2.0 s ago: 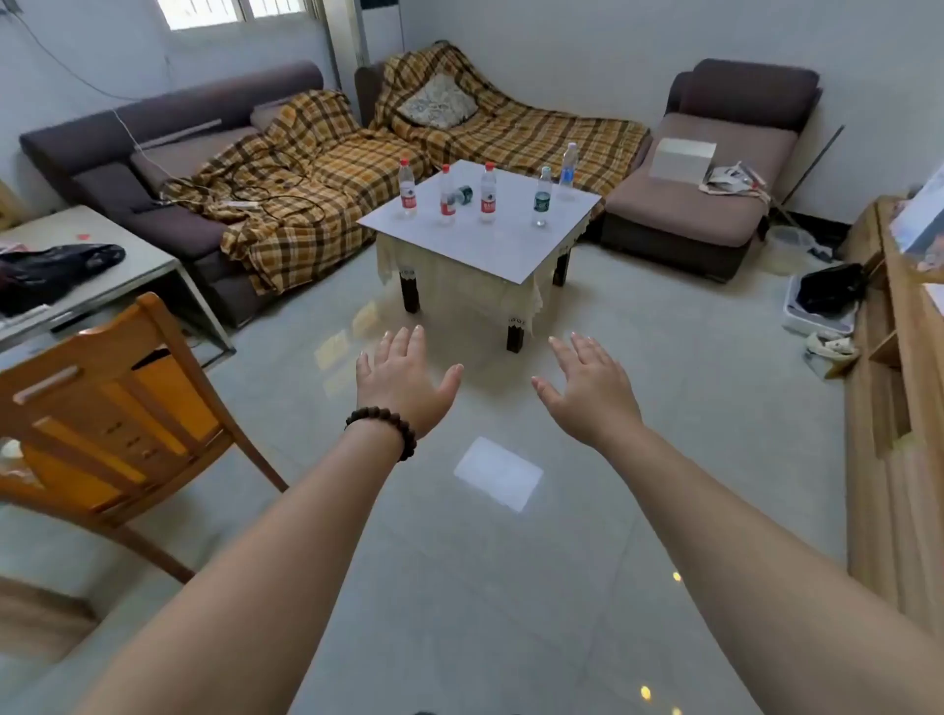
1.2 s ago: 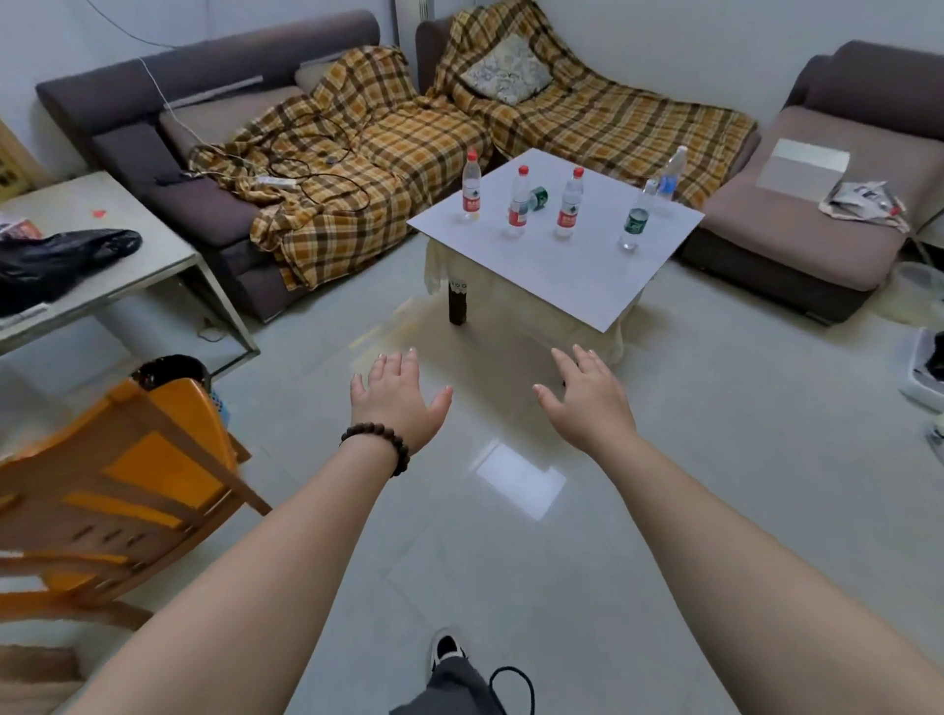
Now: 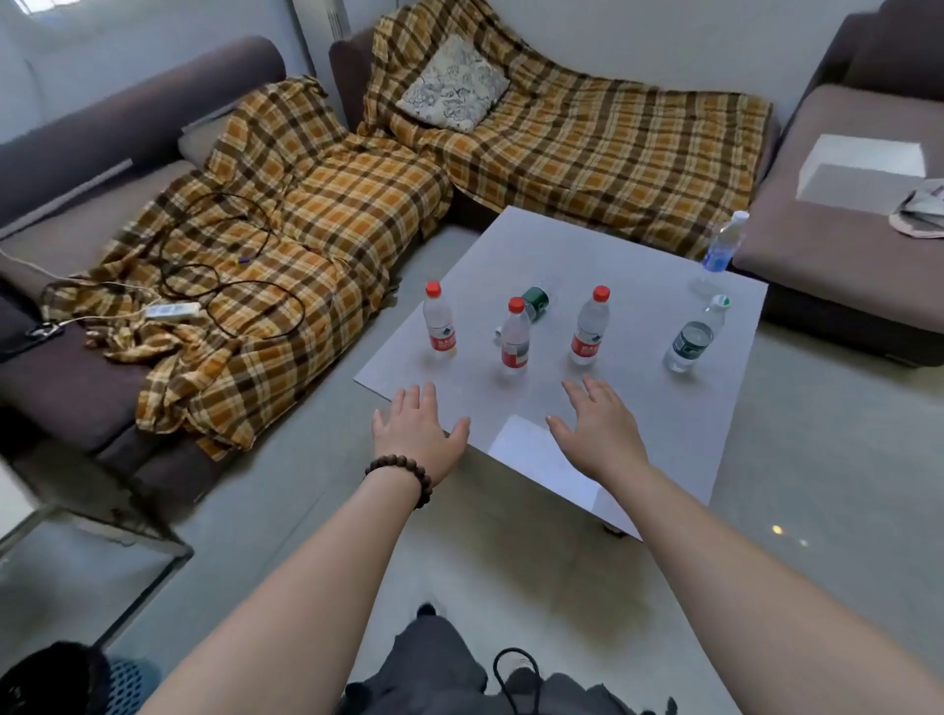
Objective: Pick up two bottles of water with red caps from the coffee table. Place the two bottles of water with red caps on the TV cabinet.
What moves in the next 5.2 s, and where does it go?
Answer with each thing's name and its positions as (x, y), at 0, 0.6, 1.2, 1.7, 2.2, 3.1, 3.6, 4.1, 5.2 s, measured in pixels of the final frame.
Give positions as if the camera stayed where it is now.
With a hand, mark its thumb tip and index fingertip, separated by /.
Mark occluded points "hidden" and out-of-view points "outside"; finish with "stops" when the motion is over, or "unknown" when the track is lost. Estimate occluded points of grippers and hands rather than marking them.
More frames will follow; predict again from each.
red-capped water bottle: (440, 321) (440, 321) (440, 321) (438, 317) (449, 285) (611, 374) (812, 562) outside outside
red-capped water bottle: (515, 338) (515, 338) (515, 338) (514, 334) (523, 301) (634, 499) outside outside outside
left hand: (462, 411)/(427, 376) (431, 289)/(420, 265) (429, 281)/(420, 257) (443, 310)/(435, 285) (454, 274)/(451, 256) (615, 370)/(636, 348) (841, 584)/(869, 554) outside outside
right hand: (552, 410)/(568, 374) (494, 311)/(520, 297) (486, 302)/(522, 291) (494, 320)/(519, 310) (506, 283)/(530, 275) (622, 458)/(667, 487) outside outside outside

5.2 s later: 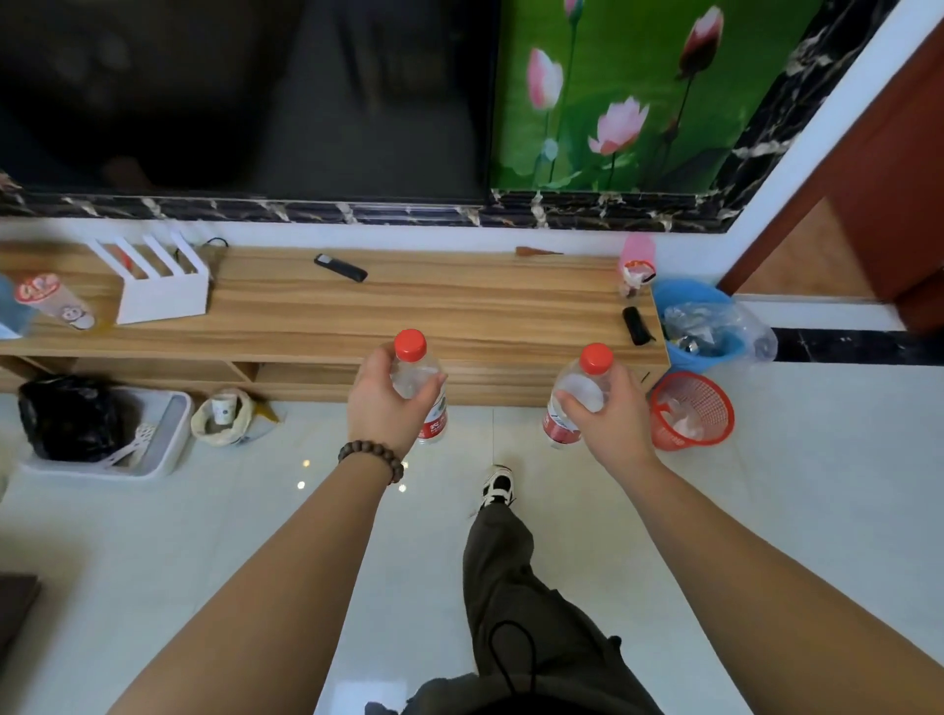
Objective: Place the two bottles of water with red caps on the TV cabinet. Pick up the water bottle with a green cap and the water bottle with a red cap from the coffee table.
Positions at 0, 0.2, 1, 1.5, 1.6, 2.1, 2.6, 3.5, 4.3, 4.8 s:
red-capped water bottle: (419, 383) (438, 290) (484, 231) (479, 249) (480, 249) (480, 248) (480, 248) (480, 248) hidden hidden
red-capped water bottle: (577, 395) (561, 308) (519, 231) (507, 253) (506, 252) (507, 252) (508, 251) (508, 251) hidden hidden
left hand: (440, 372)/(406, 350) (456, 278)/(425, 262) (497, 230)/(486, 216) (492, 249)/(479, 237) (492, 250)/(479, 237) (495, 247)/(475, 228) (486, 226)/(472, 211) (609, 250)/(624, 229) (650, 629)/(715, 650) outside
right hand: (559, 395)/(586, 366) (545, 305)/(570, 281) (507, 230)/(521, 216) (495, 253)/(508, 239) (495, 252)/(507, 239) (494, 251)/(511, 229) (517, 228)/(538, 217) (641, 311)/(679, 318) outside outside

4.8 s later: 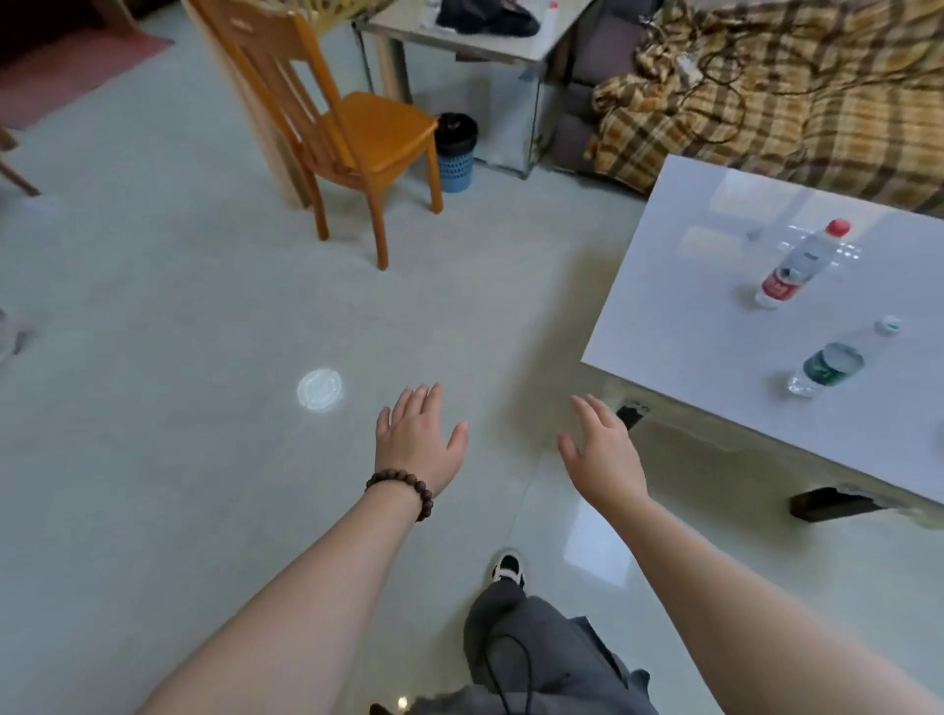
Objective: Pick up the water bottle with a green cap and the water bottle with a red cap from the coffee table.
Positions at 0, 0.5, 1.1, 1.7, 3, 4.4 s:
green-label water bottle: (819, 248) (819, 248) (819, 248) (819, 248) (819, 248) (769, 244)
left hand: (459, 418)/(435, 380) (543, 241)/(526, 216) (601, 122)/(603, 106) (721, 135)/(736, 125) (785, 193)/(811, 196) (748, 233)/(785, 234)
right hand: (565, 430)/(578, 396) (624, 277)/(640, 262) (655, 173)/(675, 174) (740, 193)/(760, 204) (804, 235)/(829, 256) (800, 225)/(829, 232)

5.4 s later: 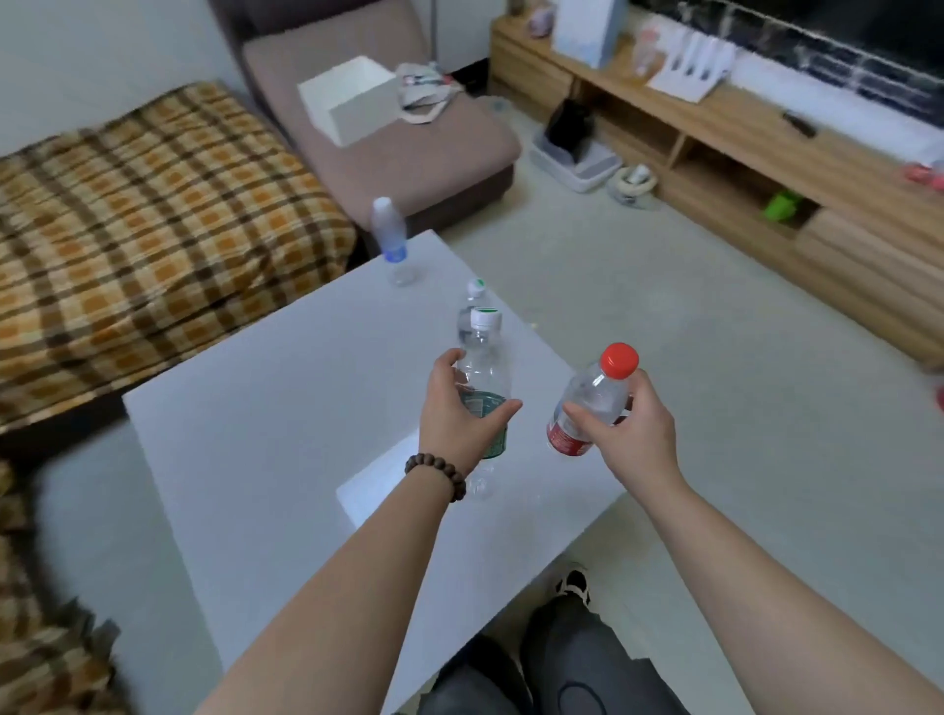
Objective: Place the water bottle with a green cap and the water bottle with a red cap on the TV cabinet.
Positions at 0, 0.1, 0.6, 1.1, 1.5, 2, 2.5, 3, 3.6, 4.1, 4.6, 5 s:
red-capped water bottle: (592, 401) (667, 406) outside outside outside outside outside outside outside outside outside outside
green-label water bottle: (482, 395) (544, 385) (896, 380) outside outside outside outside outside outside outside outside outside
left hand: (520, 402)/(467, 351) (581, 399)/(528, 340) (923, 407)/(871, 330) outside outside outside outside outside outside/(940, 140) (933, 170)/(926, 150) (928, 172)/(919, 153) outside/(927, 130)
right hand: (567, 404)/(595, 375) (633, 405)/(668, 377) outside outside outside outside outside outside outside (938, 165)/outside outside outside

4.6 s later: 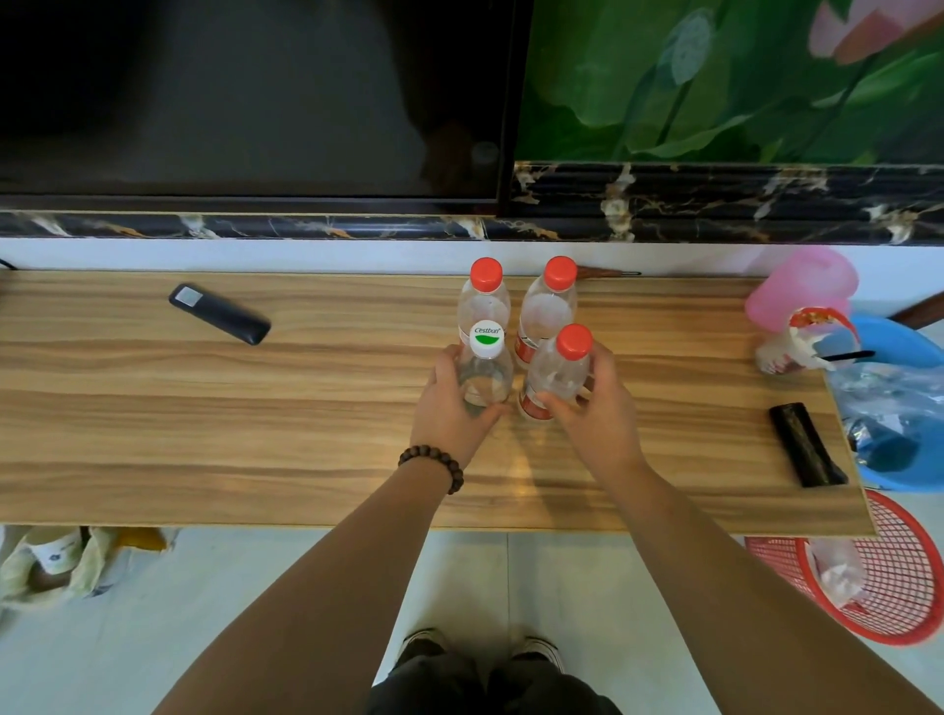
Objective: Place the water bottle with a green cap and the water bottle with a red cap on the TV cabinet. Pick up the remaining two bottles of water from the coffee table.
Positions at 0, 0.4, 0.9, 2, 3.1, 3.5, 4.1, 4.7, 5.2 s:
left hand: (509, 406)/(460, 351) (512, 396)/(429, 331) (308, 476)/(223, 376) unknown
right hand: (535, 396)/(573, 339) (548, 398)/(605, 338) (575, 430)/(605, 303) unknown

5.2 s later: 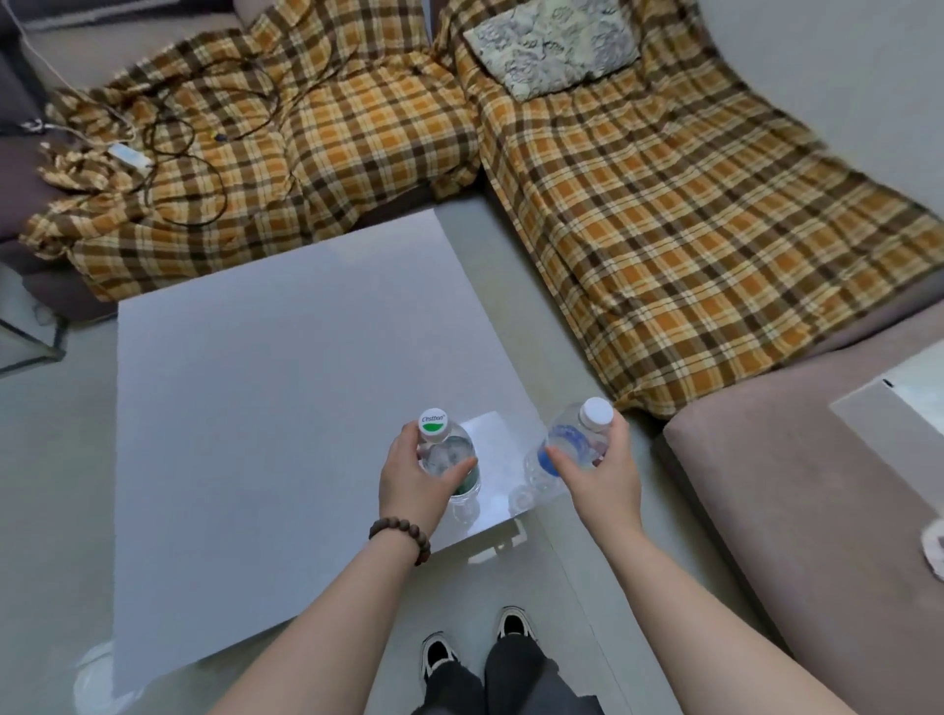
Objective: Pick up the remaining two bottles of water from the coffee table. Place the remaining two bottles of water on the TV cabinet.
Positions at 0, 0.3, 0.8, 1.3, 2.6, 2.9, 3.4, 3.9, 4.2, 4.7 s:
green-label water bottle: (448, 456) (510, 447) (592, 544) outside hidden hidden hidden hidden outside outside
blue-label water bottle: (569, 444) (646, 480) (715, 690) outside hidden hidden hidden hidden hidden hidden
left hand: (474, 460)/(440, 428) (544, 464)/(517, 424) (620, 603)/(614, 543) outside unknown
right hand: (547, 446)/(588, 408) (625, 478)/(680, 448) (697, 683)/(783, 703) outside unknown

